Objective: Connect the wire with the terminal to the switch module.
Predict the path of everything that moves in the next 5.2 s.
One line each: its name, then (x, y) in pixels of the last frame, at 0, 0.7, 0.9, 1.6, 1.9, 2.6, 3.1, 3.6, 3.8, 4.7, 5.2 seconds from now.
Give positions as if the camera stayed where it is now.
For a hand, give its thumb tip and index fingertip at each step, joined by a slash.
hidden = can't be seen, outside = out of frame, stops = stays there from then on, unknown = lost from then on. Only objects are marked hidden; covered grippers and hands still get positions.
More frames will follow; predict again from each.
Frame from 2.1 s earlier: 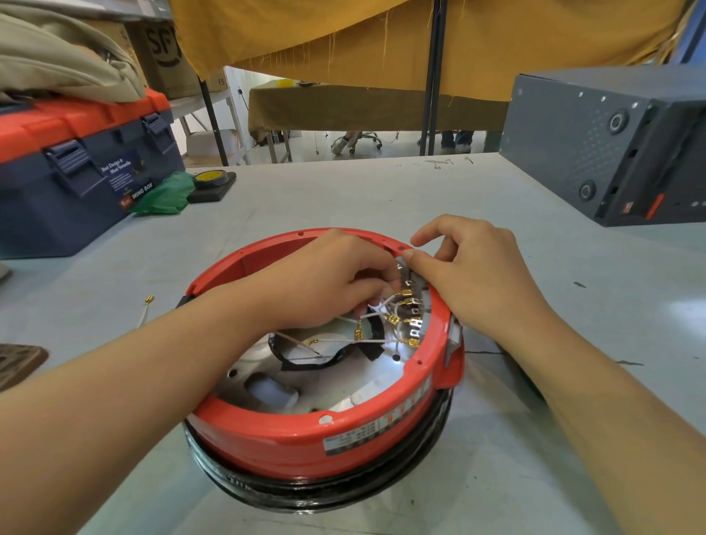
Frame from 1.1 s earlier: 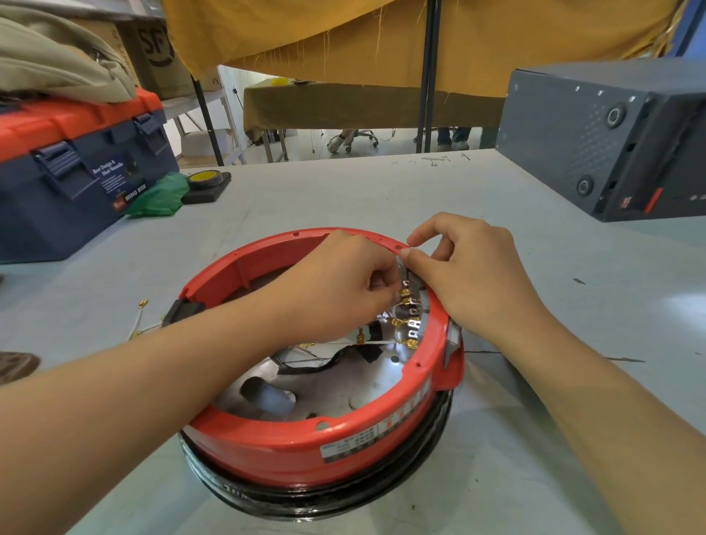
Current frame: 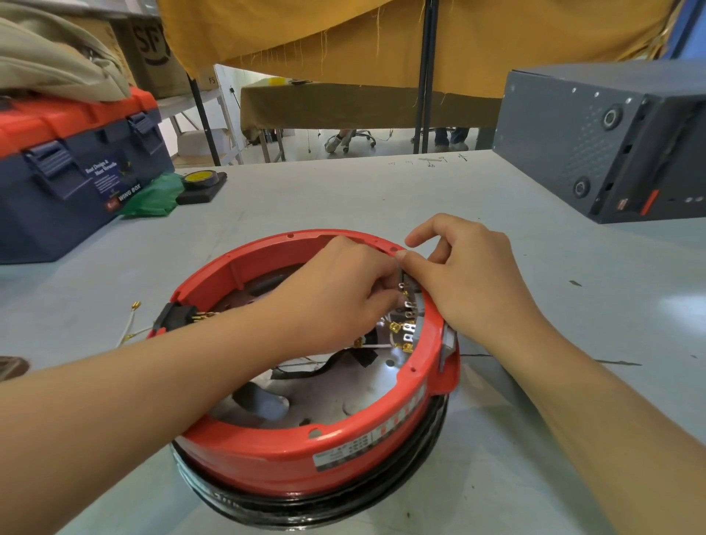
white wire harness with several brass terminals: (393, 324) (380, 314) (390, 323) (387, 315) (393, 313) (397, 311) (399, 312) (401, 312) (399, 311) (400, 312) (394, 310)
left hand: (401, 290)/(386, 301) (376, 283)/(390, 287) (386, 307)/(398, 311) (393, 310)/(395, 306) (391, 308)/(391, 308) (397, 305)/(395, 305) (400, 305)/(397, 306) (402, 307)/(402, 307) (399, 307)/(400, 305) (401, 303)/(403, 306) (391, 298)/(404, 299)

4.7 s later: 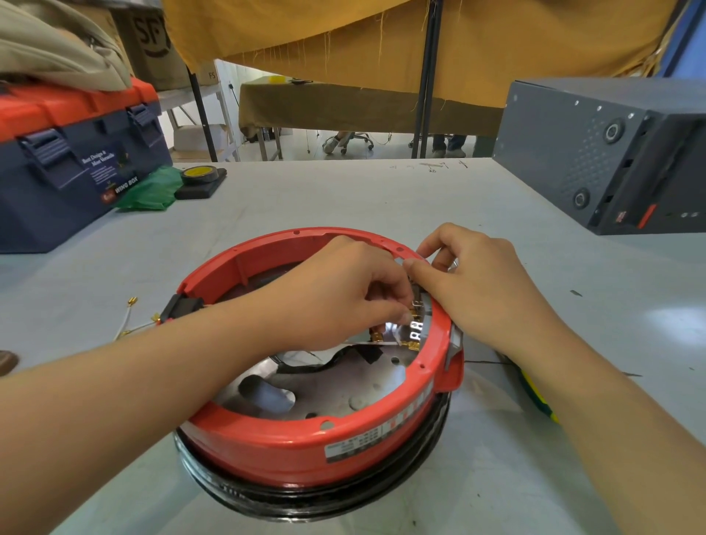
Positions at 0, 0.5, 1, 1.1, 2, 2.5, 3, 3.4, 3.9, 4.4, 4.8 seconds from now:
white wire harness with several brass terminals: (407, 317) (401, 314) (395, 316) (395, 316) (389, 316) (388, 316) (385, 316) (390, 319) (388, 320) (399, 321) (401, 316)
left hand: (408, 308)/(410, 311) (398, 302)/(411, 304) (380, 306)/(410, 305) (386, 307)/(410, 306) (384, 319)/(386, 318) (383, 315)/(388, 318) (396, 307)/(385, 330) (395, 314)/(378, 330) (395, 312)/(376, 329) (403, 320)/(401, 322) (396, 313)/(394, 319)

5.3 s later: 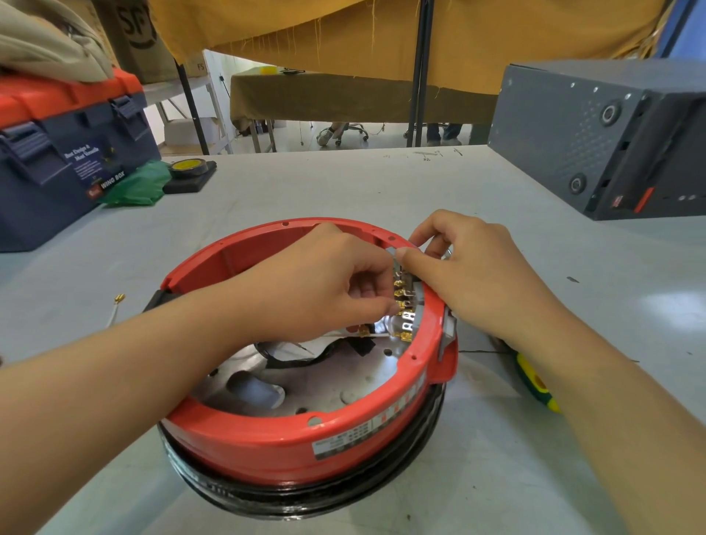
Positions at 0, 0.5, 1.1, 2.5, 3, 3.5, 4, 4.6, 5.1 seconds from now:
white wire harness with several brass terminals: (397, 307) (398, 305) (400, 305) (387, 310) (383, 311) (377, 323) (382, 320) (369, 319) (371, 320)
left hand: (394, 300)/(384, 308) (396, 300)/(384, 306) (398, 301)/(394, 310) (392, 297)/(400, 306) (383, 294)/(406, 299) (377, 334)/(385, 327) (380, 323)/(384, 322) (305, 313)/(320, 313) (306, 296)/(319, 299)
right hand: (394, 241)/(405, 244) (393, 241)/(404, 245) (394, 241)/(407, 245) (391, 237)/(408, 258) (390, 252)/(401, 258) (388, 246)/(395, 253) (393, 245)/(398, 254) (389, 246)/(393, 253) (389, 250)/(391, 255)

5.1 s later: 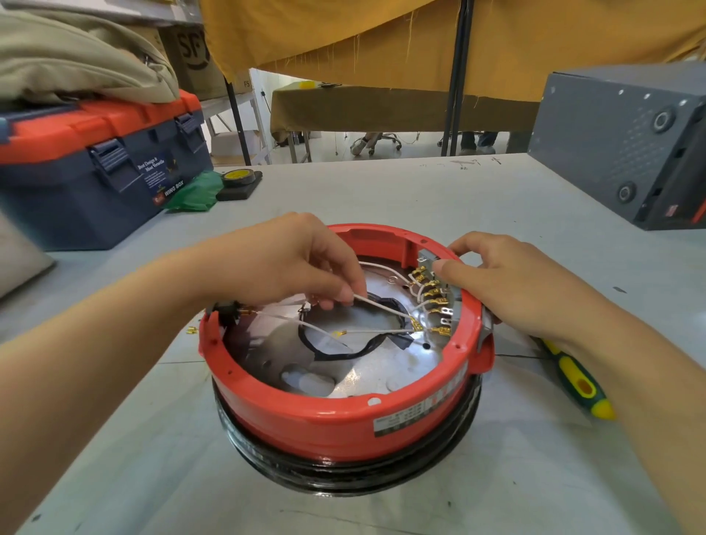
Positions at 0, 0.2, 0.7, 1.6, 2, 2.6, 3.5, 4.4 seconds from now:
white wire harness with several brass terminals: (413, 319) (412, 320) (415, 321) (422, 324) (429, 321) (423, 330) (416, 337) (421, 325)
left hand: (352, 294)/(365, 297) (349, 297)/(363, 298) (360, 314)/(380, 315) (418, 320)/(439, 322) (428, 319)/(432, 324) (438, 318)/(434, 323) (433, 320)/(435, 327) (425, 314)/(444, 313)

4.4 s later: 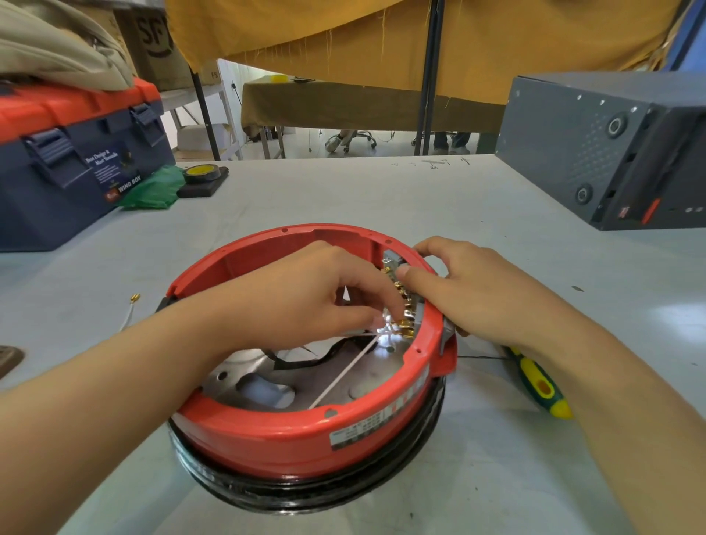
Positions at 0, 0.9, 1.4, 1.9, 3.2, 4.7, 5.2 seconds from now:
round red cooker housing with black base: (310, 366) (310, 366) (311, 363) (309, 360) (326, 370) (337, 365) (326, 363)
single white wire with brass terminal: (129, 312) (129, 312) (129, 312) (129, 312) hidden (134, 281) (151, 248)
left hand: (390, 318)/(408, 317) (393, 316)/(397, 322) (392, 313)/(403, 317) (379, 304)/(382, 307) (192, 241)/(216, 233) (129, 277)/(148, 270) (182, 248)/(195, 239)
right hand: (395, 256)/(396, 257) (395, 257)/(395, 263) (394, 256)/(395, 262) (394, 259)/(394, 258) (412, 279)/(378, 251) (372, 251)/(367, 250) (370, 251)/(367, 251)

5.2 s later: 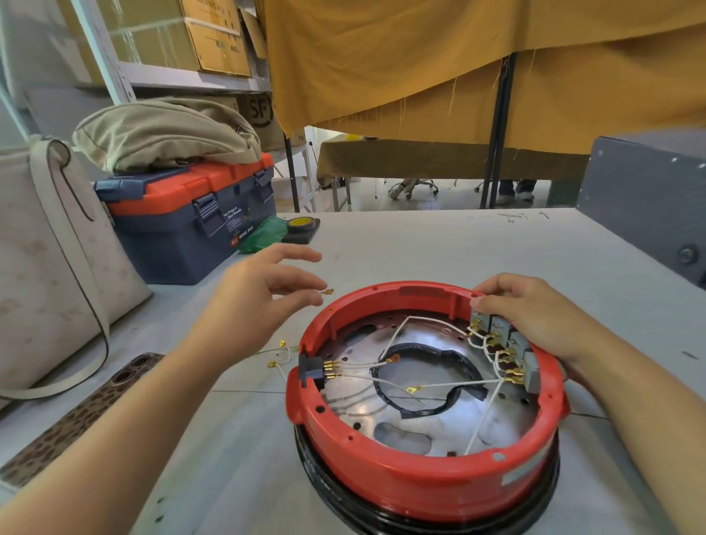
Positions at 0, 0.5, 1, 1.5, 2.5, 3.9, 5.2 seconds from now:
round red cooker housing with black base: (425, 403) (412, 403) (406, 403) stops
single white wire with brass terminal: (309, 293) (372, 287) (452, 290) (433, 322) (470, 324) (477, 324) (440, 324)
left hand: (321, 293)/(331, 287) (403, 297)/(407, 298) (461, 293)/(459, 302) (458, 323)/(466, 334) (472, 319)/(474, 334) (473, 319)/(472, 324) (442, 283)/(442, 293)
right hand: (467, 303)/(464, 303) (471, 300)/(460, 291) (477, 301)/(460, 291) (478, 301)/(453, 289) (478, 302)/(454, 293) stops

